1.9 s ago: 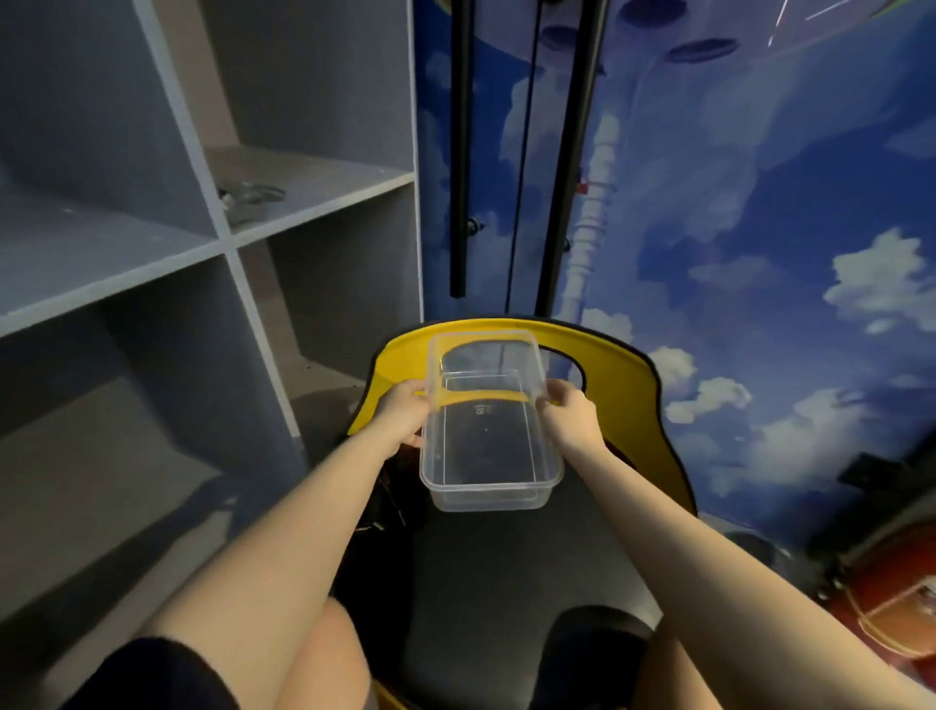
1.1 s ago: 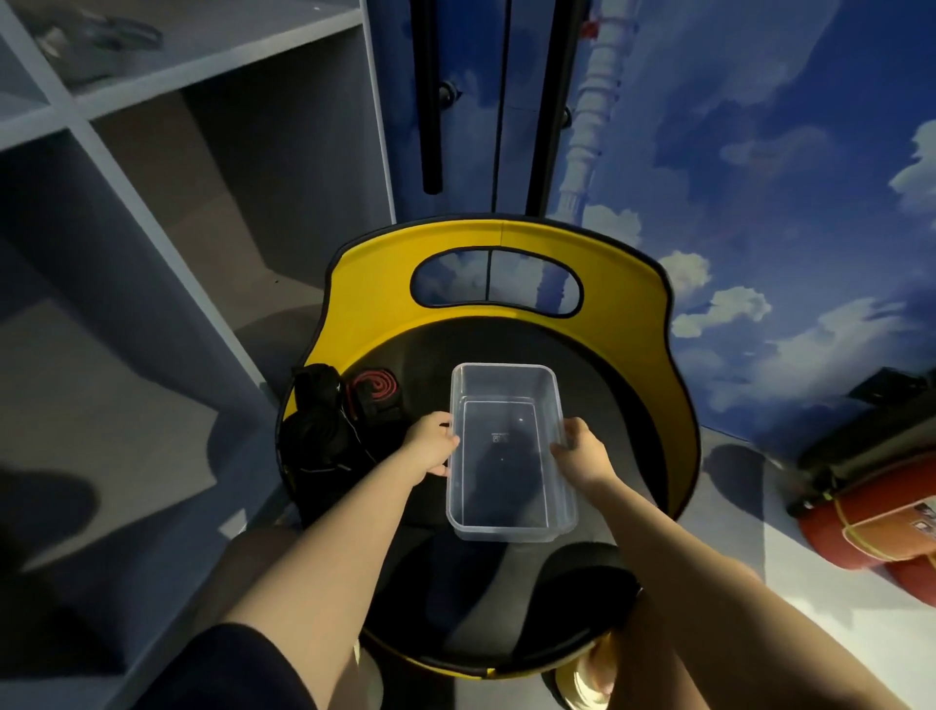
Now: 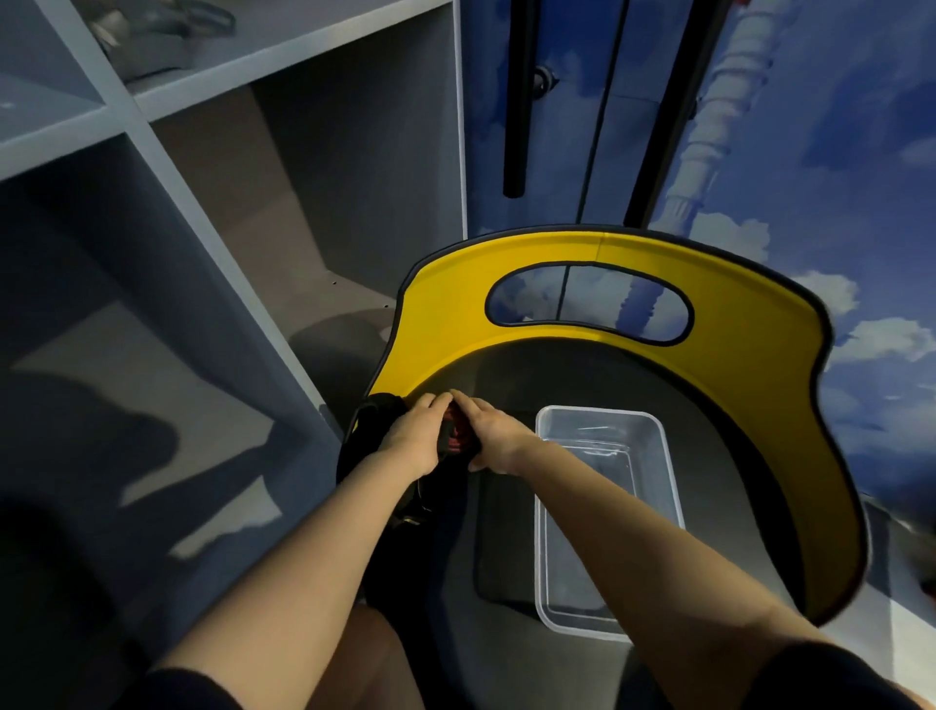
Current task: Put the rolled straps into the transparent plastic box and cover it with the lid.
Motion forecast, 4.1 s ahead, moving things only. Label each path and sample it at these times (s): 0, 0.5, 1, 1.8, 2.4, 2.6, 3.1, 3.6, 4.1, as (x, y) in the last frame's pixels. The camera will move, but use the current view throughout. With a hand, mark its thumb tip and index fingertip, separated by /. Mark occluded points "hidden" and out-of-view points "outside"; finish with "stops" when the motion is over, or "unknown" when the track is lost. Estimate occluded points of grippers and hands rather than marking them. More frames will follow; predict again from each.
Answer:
red and black rolled strap: (458, 432) (464, 432) (483, 405) (622, 457) (607, 449) stops
large black rolled strap: (366, 471) (366, 471) (366, 471) (366, 471) (366, 471) (366, 471) (366, 471) (383, 487) (391, 481)
left hand: (433, 456)/(447, 392) (468, 476)/(435, 410) (479, 447)/(475, 368) (621, 492)/(605, 410) (589, 471)/(597, 406) (588, 471)/(590, 395) (463, 482)/(461, 401) (355, 531)/(356, 440) (377, 516)/(370, 428)
right hand: (472, 468)/(454, 387) (472, 469)/(470, 409) (494, 438)/(502, 386) (614, 492)/(620, 420) (597, 471)/(614, 416) (600, 479)/(619, 410) (523, 499)/(533, 415) (393, 551)/(410, 451) (393, 522)/(407, 459)

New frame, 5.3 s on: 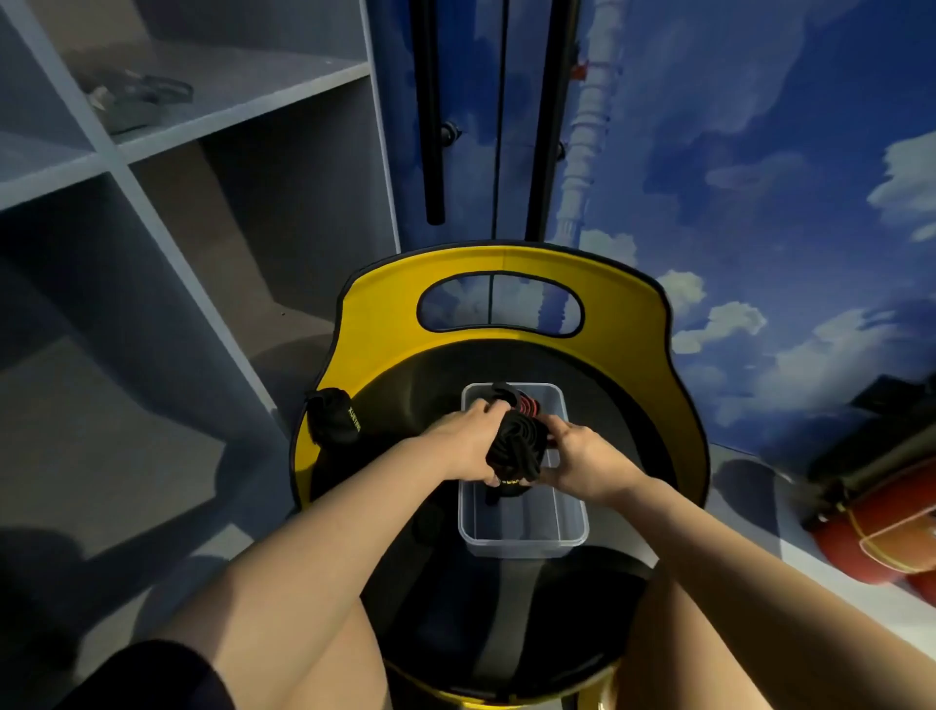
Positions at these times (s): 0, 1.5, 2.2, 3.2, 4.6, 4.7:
small black rolled strap: (332, 417) (332, 417) (332, 417) (361, 413) (515, 487) (509, 490)
left hand: (500, 484)/(508, 404) (470, 476)/(464, 409) (342, 460)/(331, 400) (355, 441)/(359, 377) (506, 520)/(525, 451) (492, 515)/(521, 458)
right hand: (519, 480)/(530, 425) (512, 493)/(515, 406) (364, 468)/(367, 398) (346, 432)/(363, 400) (522, 519)/(524, 465) (521, 511)/(520, 467)

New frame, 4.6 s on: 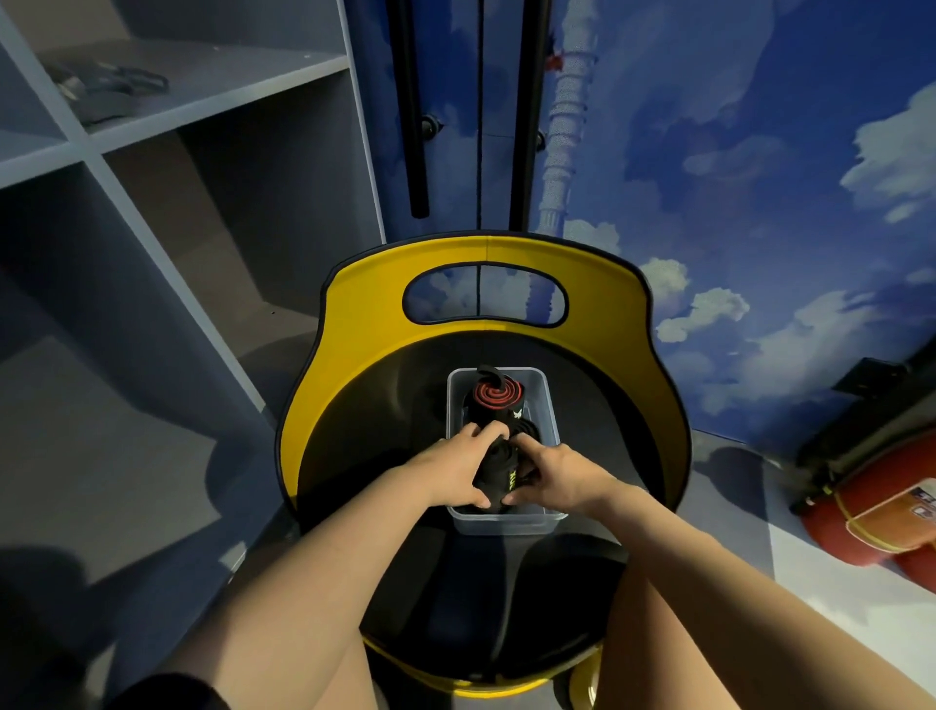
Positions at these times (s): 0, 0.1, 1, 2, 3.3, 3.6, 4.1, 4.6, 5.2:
clear lid with blue rim: hidden hidden hidden hidden outside outside outside outside (46, 157)
left hand: (488, 502)/(507, 434) (475, 498)/(503, 442) (499, 481)/(506, 450) (501, 472)/(495, 424) outside outside outside outside outside
right hand: (504, 500)/(507, 449) (503, 494)/(503, 451) (513, 475)/(506, 461) (519, 473)/(519, 427) outside outside outside outside (283, 179)/(272, 160)

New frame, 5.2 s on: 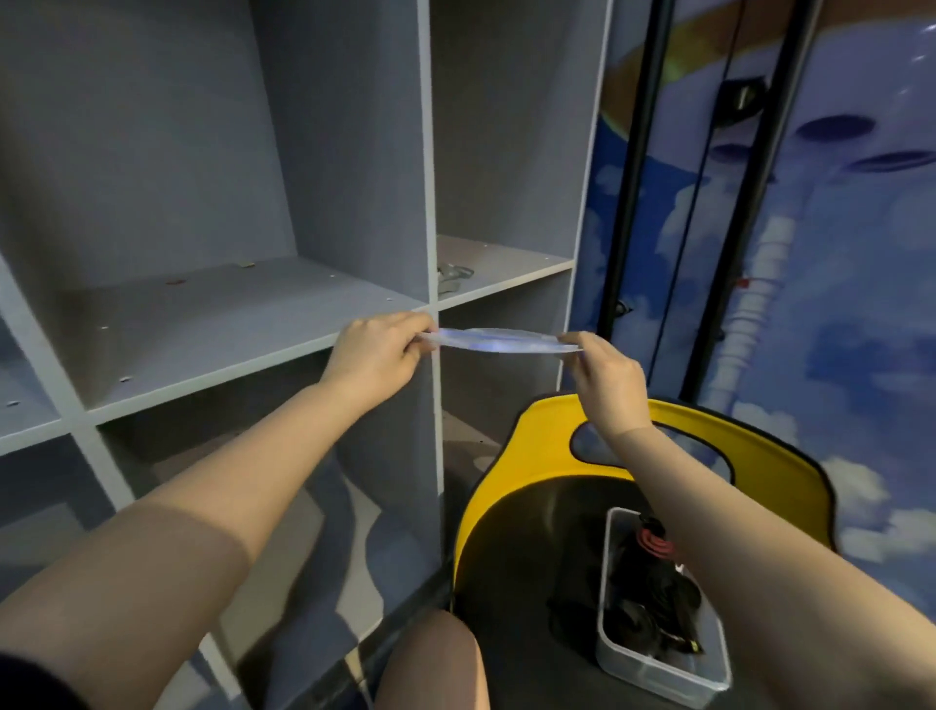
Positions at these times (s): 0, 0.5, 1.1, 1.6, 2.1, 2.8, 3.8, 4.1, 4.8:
red and black rolled strap: (654, 545) (654, 545) (654, 545) (654, 545) (654, 545) (654, 545) (678, 556) hidden hidden
clear lid with blue rim: (502, 341) (642, 454) (680, 544) (665, 584) (664, 589) (665, 590) (659, 589) (659, 598) (655, 579)
left hand: (427, 336)/(430, 329) (596, 435)/(595, 429) (643, 510)/(615, 478) (641, 575)/(600, 513) (632, 578)/(599, 521) (633, 576)/(608, 528) (653, 627)/(640, 548) (631, 616)/(659, 554) (624, 587)/(604, 527)
right hand: (569, 354)/(564, 343) (691, 457)/(719, 434) (713, 545)/(742, 542) (696, 580)/(717, 588) (691, 585)/(707, 598) (703, 584)/(703, 580) (687, 590)/(711, 541) (672, 592)/(690, 542) (672, 588)/(707, 561)

